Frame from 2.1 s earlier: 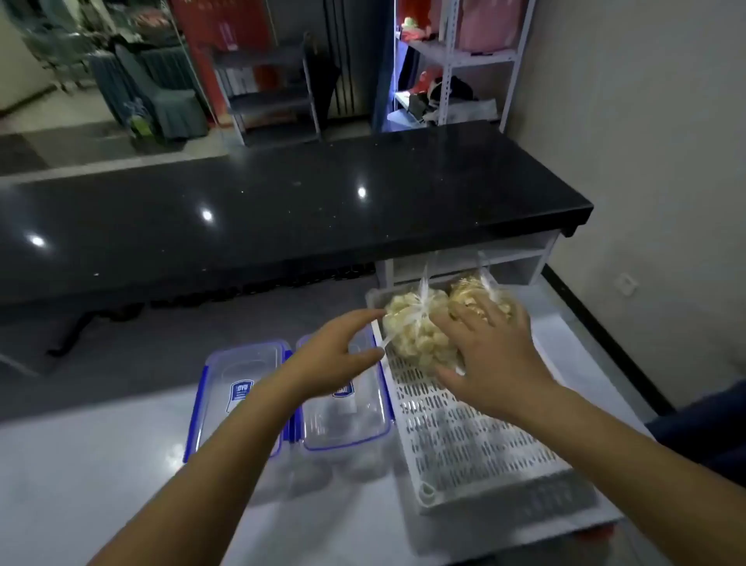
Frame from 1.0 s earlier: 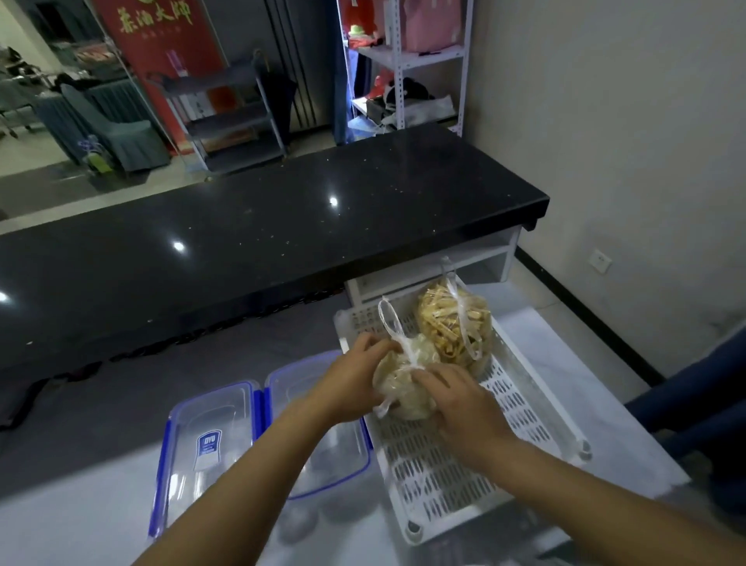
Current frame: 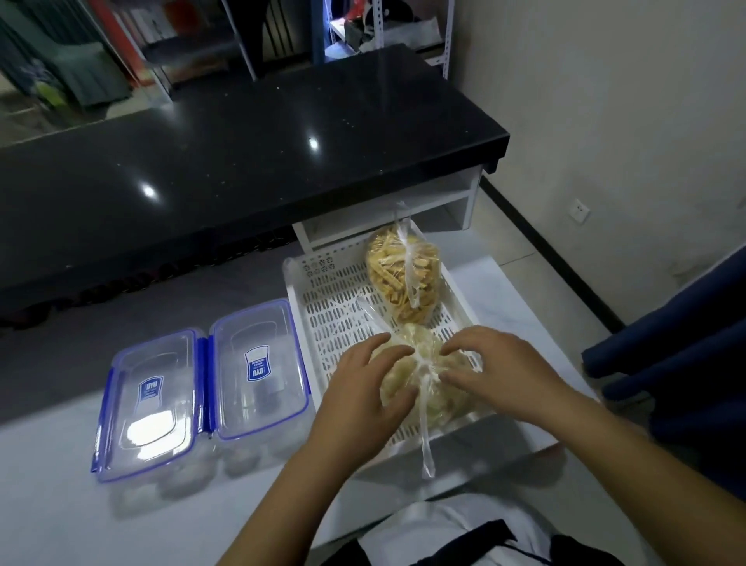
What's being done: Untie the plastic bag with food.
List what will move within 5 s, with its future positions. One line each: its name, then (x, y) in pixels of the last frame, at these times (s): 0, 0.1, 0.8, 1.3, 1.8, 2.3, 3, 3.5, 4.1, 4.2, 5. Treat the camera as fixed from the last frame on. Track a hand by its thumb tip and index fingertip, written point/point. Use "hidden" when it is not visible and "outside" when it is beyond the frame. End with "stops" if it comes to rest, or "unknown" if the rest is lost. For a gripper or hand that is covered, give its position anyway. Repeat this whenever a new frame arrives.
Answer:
plastic bag of pale round snacks: (424, 379) (422, 376) (436, 374) (441, 370) (448, 367) (444, 374) (444, 370) (445, 373) (442, 376) (439, 378) (433, 360)
left hand: (417, 386)/(416, 350) (418, 380)/(417, 352) (380, 353)/(384, 349) (422, 364)/(406, 329) (422, 340)/(426, 327) (397, 384)/(399, 361) (368, 353)/(376, 337) (323, 328)/(350, 339) (309, 324)/(359, 308) (308, 328)/(354, 305) (342, 344)/(359, 288)
right hand: (437, 370)/(436, 354) (433, 371)/(431, 365) (458, 333)/(454, 333) (460, 348)/(450, 336) (437, 327)/(431, 321) (478, 350)/(473, 345) (481, 305)/(476, 305) (502, 271)/(489, 277) (541, 273)/(532, 270) (521, 274)/(522, 270) (560, 222)/(505, 181)

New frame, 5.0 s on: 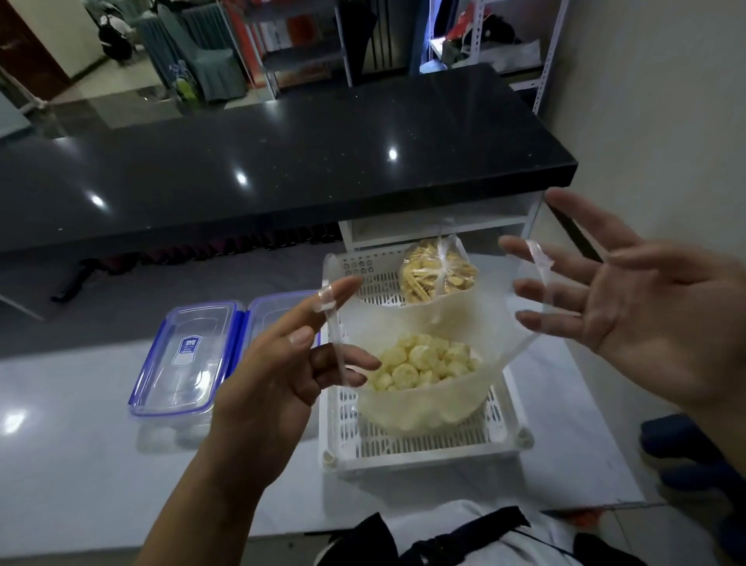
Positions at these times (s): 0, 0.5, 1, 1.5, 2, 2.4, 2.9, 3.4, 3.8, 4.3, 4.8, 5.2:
plastic bag of pale round snacks: (422, 373) (436, 393) (433, 384) stops
plastic bag of yellow snack sticks: (437, 274) (437, 274) (437, 274) (437, 274) (437, 285) (425, 291) (418, 303) (418, 294) (413, 297) (410, 294) (414, 286) (417, 290)
left hand: (316, 329)/(358, 284) (315, 347)/(374, 322) (274, 326)/(324, 328) (390, 273)/(397, 253) (434, 264)/(438, 262) (403, 275)/(405, 270) (404, 274)/(413, 268) (415, 265)/(421, 259) (378, 283)/(381, 276) (398, 262)/(409, 251) (358, 225)/(370, 227) (362, 203)/(389, 189)
right hand: (592, 257)/(540, 205) (612, 285)/(521, 279) (641, 271)/(577, 280) (458, 275)/(462, 254) (446, 267)/(443, 267) (441, 258)/(436, 254) (431, 281)/(434, 273) (439, 265)/(445, 259) (464, 278)/(458, 270) (434, 263)/(445, 264) (507, 235)/(491, 230) (505, 186)/(483, 177)

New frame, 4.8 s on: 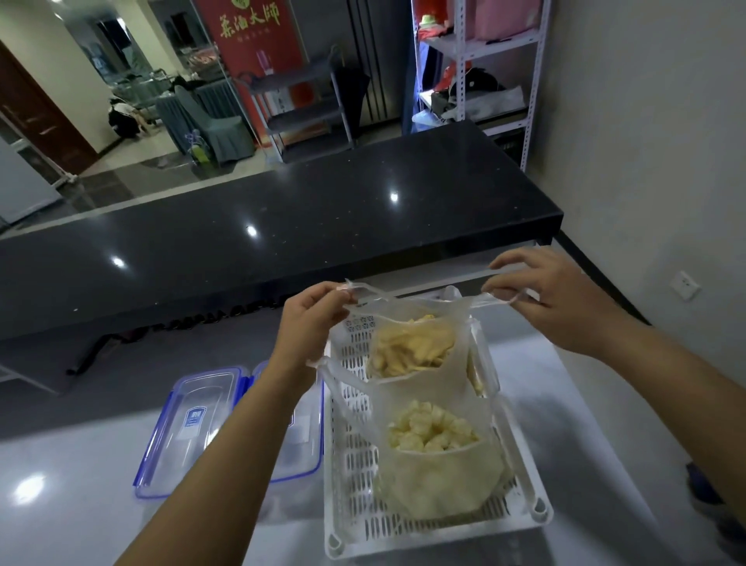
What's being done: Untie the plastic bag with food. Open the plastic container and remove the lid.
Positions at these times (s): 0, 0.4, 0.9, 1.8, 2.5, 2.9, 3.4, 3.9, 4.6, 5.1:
clear container with blue latches: (191, 439) (191, 439) (191, 439) (191, 439) (191, 439) (191, 439) (132, 543) (182, 534) (174, 538) (198, 520)
clear blue-rimmed lid: (194, 421) (194, 421) (194, 421) (194, 421) (194, 421) (194, 421) (124, 535) (166, 528) (141, 535) (155, 528)
left hand: (350, 294)/(361, 296) (348, 282)/(376, 260) (305, 230)/(355, 233) (284, 316)/(265, 268) (190, 476)/(173, 434) (172, 519)/(158, 458) outside outside/(99, 546) outside/(81, 540) outside/(88, 541)
right hand: (498, 294)/(481, 289) (489, 249)/(467, 241) (504, 165)/(460, 190) (356, 303)/(343, 234) (174, 533)/(187, 466) (166, 518)/(200, 455) outside/(140, 551) outside/(192, 541) outside/(165, 538) outside/(164, 557)

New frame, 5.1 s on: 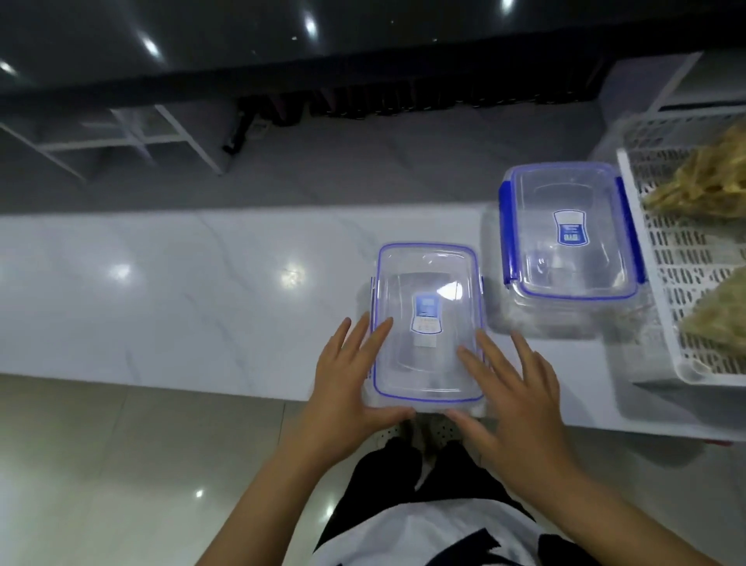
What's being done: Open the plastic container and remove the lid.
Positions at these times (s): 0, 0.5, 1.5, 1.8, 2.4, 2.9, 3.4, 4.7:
clear container with blue latches: (428, 327) (428, 327) (428, 327) (428, 327) (428, 327) (379, 291) (320, 266) (317, 268)
clear blue-rimmed lid: (428, 320) (417, 305) (159, 268) (147, 269) stops
clear container with blue latches: (569, 243) (569, 243) (569, 243) (569, 243) (569, 243) (569, 243) (569, 243) (491, 343)
clear blue-rimmed lid: (571, 229) (571, 229) (571, 229) (571, 229) (571, 229) (571, 229) (571, 229) (494, 334)
left hand: (417, 410)/(388, 318) (383, 387)/(365, 301) (124, 324)/(125, 270) (109, 323)/(99, 262) (216, 317)/(257, 300) (306, 306)/(322, 297) (244, 283)/(262, 276) (431, 359)/(433, 324)
right hand: (442, 406)/(459, 347) (408, 393)/(443, 324) (127, 320)/(156, 277) (126, 322)/(157, 275) (408, 353)/(437, 343) (411, 292)/(403, 276) (334, 256)/(339, 242) (548, 400)/(557, 370)

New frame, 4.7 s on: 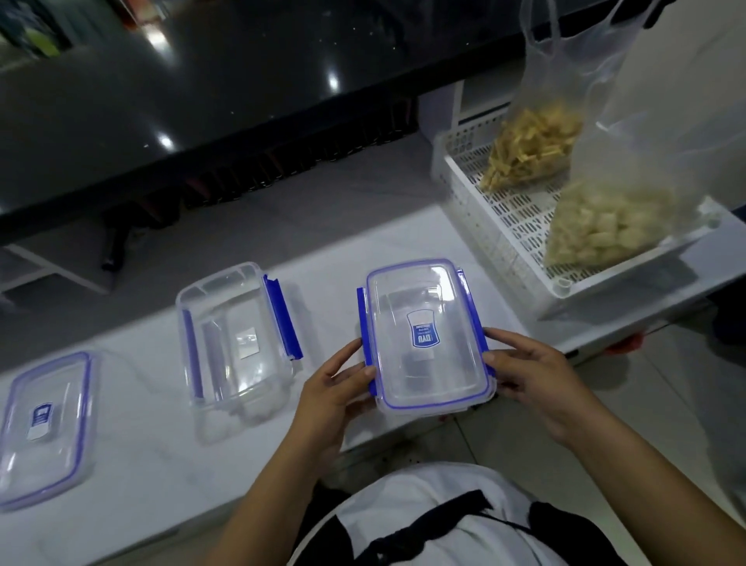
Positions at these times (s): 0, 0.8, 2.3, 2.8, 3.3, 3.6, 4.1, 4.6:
clear container with blue latches: (424, 338) (402, 275) stops
clear blue-rimmed lid: (424, 331) (423, 320) (62, 376) (62, 414) (60, 417) (54, 420) (56, 406) (56, 406)
left hand: (375, 370)/(366, 341) (422, 396)/(379, 320) (36, 485)/outside (12, 502)/outside (16, 503)/(1, 434) (17, 508)/outside (49, 516)/(63, 409) (414, 540)/(400, 438)
right hand: (481, 359)/(477, 332) (451, 390)/(444, 309) (62, 461)/(45, 384) (21, 496)/(52, 423) (42, 490)/(46, 425) (43, 495)/(53, 424) (147, 504)/(221, 426) outside/(608, 480)

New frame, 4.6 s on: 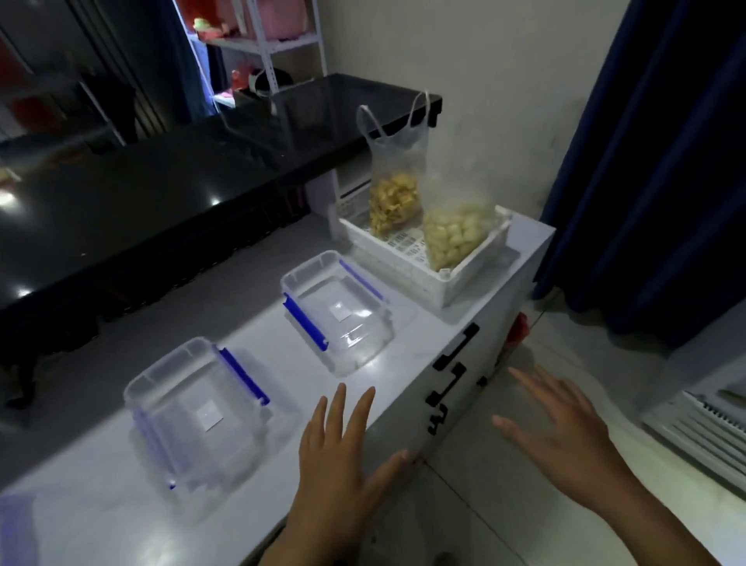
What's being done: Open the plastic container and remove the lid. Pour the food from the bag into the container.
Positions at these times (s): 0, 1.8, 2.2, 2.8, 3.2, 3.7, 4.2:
plastic bag of pale round snacks: (455, 228) (469, 159) (458, 175) (437, 206) (409, 227) (385, 238) (384, 242)
left hand: (410, 452)/(374, 386) (473, 53)/(457, 1) unknown
right hand: (501, 416)/(510, 361) (542, 156)/(521, 156) (528, 163)/(504, 166) (496, 157)/(489, 172) (435, 199)/(419, 186) (393, 209)/(384, 184) (386, 206)/(376, 184)

